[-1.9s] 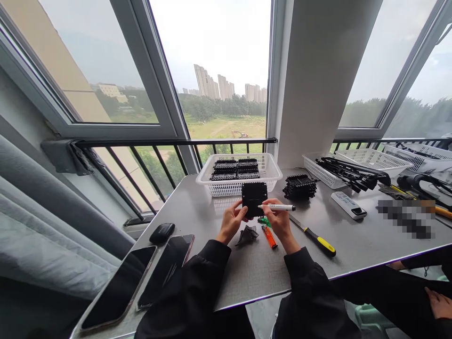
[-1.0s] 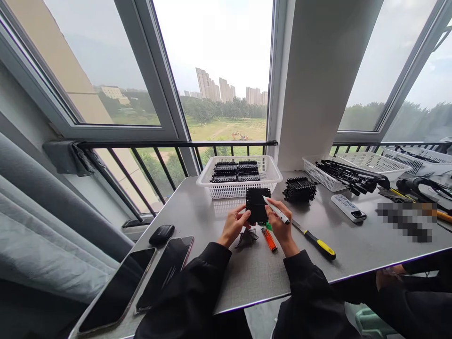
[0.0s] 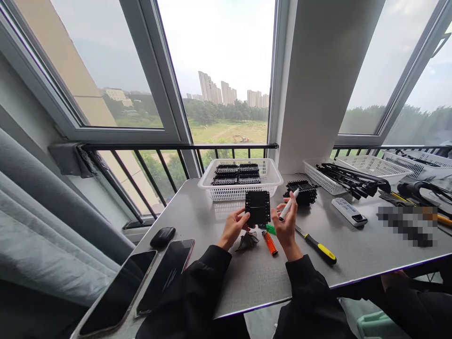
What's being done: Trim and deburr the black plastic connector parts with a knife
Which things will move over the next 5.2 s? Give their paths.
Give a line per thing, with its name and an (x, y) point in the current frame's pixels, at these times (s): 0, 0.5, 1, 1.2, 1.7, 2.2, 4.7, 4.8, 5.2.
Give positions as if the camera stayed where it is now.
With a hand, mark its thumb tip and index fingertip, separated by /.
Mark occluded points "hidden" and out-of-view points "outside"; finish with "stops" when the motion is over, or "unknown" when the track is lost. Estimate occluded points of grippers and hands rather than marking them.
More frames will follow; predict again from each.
black plastic connector plate: (258, 207) (253, 206) (264, 230) (263, 225) (250, 216) (225, 176) (221, 180) stops
white marker pen: (288, 205) (278, 224) hidden hidden hidden hidden (280, 229) stops
left hand: (253, 214)/(253, 209) (247, 212)/(249, 209) (254, 224)/(256, 224) (247, 218)/(245, 219) (225, 211)/(226, 215) (214, 175)/(212, 176) unknown
right hand: (275, 211)/(287, 194) (283, 229)/(277, 220) (276, 216)/(275, 221) (277, 217)/(276, 224) (265, 210)/(265, 219) (235, 176)/(236, 180) (309, 195)/(298, 184) (307, 197)/(296, 188) (303, 194)/(295, 193)

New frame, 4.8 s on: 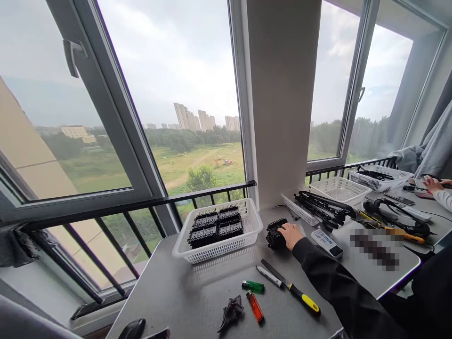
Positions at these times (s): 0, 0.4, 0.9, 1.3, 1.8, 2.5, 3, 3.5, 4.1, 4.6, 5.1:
black plastic connector plate: (277, 229) (276, 230) (281, 226) (264, 241) (237, 227) (238, 230) (236, 229) stops
green lighter: (254, 286) (254, 286) (254, 286) (254, 286) (254, 286) (252, 288) (260, 254) (225, 242) (226, 247) (226, 247) (233, 241)
right hand: (290, 239)/(278, 230) (286, 235)/(279, 235) (285, 239)/(278, 235) (265, 258)/(257, 255) (259, 274)/(248, 271) (262, 296)/(256, 292) (254, 263)/(257, 264) (229, 230)/(223, 250) (227, 237)/(227, 249) (228, 239)/(228, 248) (236, 233)/(237, 241)

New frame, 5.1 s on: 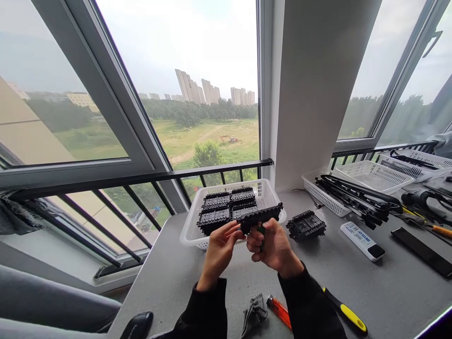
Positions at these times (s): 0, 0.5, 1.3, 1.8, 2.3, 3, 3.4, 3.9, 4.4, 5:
black plastic connector plate: (261, 218) (256, 218) (258, 216) (252, 206) (260, 223) (252, 216) (259, 217) (259, 218) (258, 217) (242, 211)
green lighter: (260, 237) (280, 220) (255, 241) (279, 216) (285, 217) (263, 231) (262, 236) (268, 232) (263, 235) (269, 222)
left hand: (245, 230)/(241, 223) (242, 228)/(238, 221) (245, 228)/(240, 221) (242, 224)/(230, 209) (250, 226)/(245, 215) (245, 226)/(242, 217) (247, 231)/(249, 223) (246, 231)/(250, 223) (246, 230)/(248, 222) (244, 224)/(228, 215)
right hand: (263, 226)/(264, 237) (283, 216)/(284, 227) (255, 225)/(254, 242) (265, 213)/(273, 220) (271, 214)/(280, 223) (261, 220)/(259, 234) (259, 225)/(261, 236) (267, 222)/(265, 231) (259, 219)/(260, 233) (251, 227)/(261, 221)

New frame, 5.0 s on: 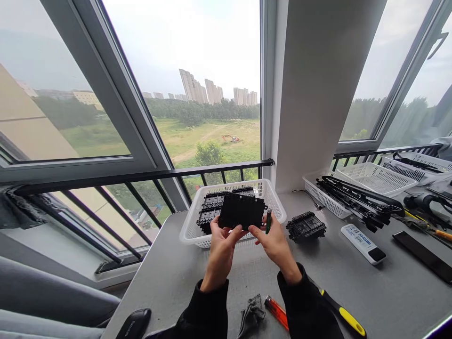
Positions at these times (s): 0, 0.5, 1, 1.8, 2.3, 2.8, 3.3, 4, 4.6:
black plastic connector plate: (242, 211) (254, 213) (252, 214) (260, 221) (254, 219) (256, 218) (253, 215) (258, 218) (251, 221)
green lighter: (268, 222) (288, 216) (276, 226) (252, 244) (270, 232) (268, 233) (257, 240) (283, 216) (267, 219)
left hand: (243, 224)/(227, 214) (242, 223)/(244, 224) (243, 224)/(236, 221) (248, 230)/(240, 228) (242, 227)/(233, 226) (244, 226)/(236, 226) (243, 225)/(236, 224) (246, 223)/(240, 222) (250, 228)/(243, 225)
right hand: (250, 227)/(260, 222) (271, 213)/(279, 216) unknown

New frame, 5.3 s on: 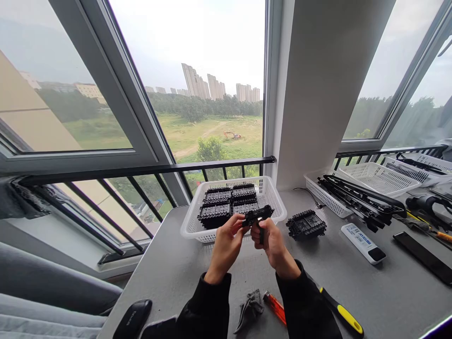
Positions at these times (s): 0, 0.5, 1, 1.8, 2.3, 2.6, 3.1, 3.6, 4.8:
black plastic connector plate: (257, 216) (257, 215) (246, 214) (259, 211) (254, 206) (257, 208) (261, 209) (255, 206) (258, 209)
green lighter: (261, 234) (259, 236) (279, 214) (292, 212) (273, 226) (256, 238) (259, 238) (277, 227) (288, 213)
left hand: (248, 226)/(248, 223) (247, 227)/(248, 223) (241, 218)/(238, 210) (249, 223)/(241, 208) (247, 221)/(236, 209) (246, 222)/(237, 210) (247, 224)/(242, 211) (242, 220)/(233, 208) (245, 224)/(236, 210)
right hand: (259, 224)/(260, 232) (258, 223)/(258, 233) (271, 210)/(272, 221) (278, 209)/(286, 216) (273, 212)/(274, 226) (253, 226)/(255, 237) (257, 225)/(257, 234) (275, 214)/(276, 226) (269, 211)/(284, 220)

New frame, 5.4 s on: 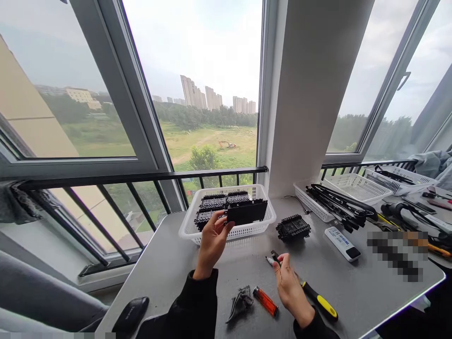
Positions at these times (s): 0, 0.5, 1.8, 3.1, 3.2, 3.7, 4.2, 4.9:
black plastic connector plate: (246, 212) (259, 227) (255, 226) (247, 224) stops
green lighter: (278, 260) (275, 285) (278, 288) stops
file with yellow and black handle: (305, 285) (305, 285) (301, 281) (259, 222) (263, 214) (270, 213) (274, 211) (260, 220)
left hand: (235, 222)/(228, 214) (245, 230)/(243, 233) (248, 226)/(241, 216) (240, 222)/(235, 214) stops
right hand: (276, 263)/(278, 263) (277, 290)/(270, 282) (309, 294)/(301, 279) (261, 219)/(273, 226) (268, 215)/(279, 224) (272, 213)/(283, 223) (277, 211)/(287, 222) (263, 218)/(276, 226)

